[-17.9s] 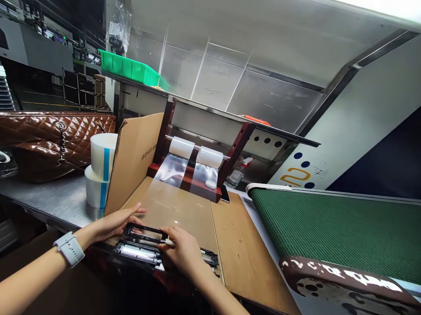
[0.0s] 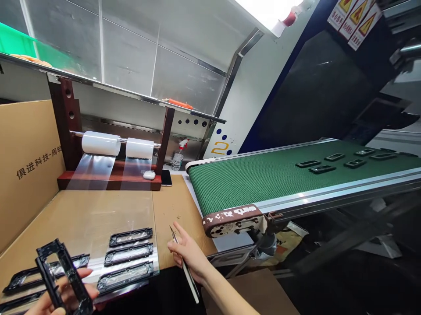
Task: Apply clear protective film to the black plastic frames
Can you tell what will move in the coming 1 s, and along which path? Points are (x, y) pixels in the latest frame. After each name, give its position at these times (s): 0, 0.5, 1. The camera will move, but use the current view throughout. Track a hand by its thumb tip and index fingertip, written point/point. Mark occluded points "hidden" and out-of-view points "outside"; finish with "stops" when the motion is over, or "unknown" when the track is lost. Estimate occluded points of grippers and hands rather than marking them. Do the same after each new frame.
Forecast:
silver utility knife: (185, 266) (182, 249) (178, 231)
right hand: (169, 241)/(173, 222) (173, 222)/(169, 214) (117, 257)/(109, 243)

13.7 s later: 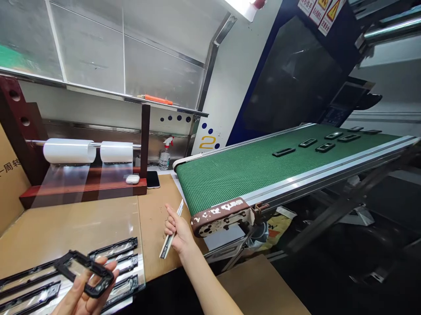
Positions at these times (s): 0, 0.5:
silver utility knife: (172, 230) (144, 253)
right hand: (167, 204)/(164, 205) (132, 259)/(127, 241)

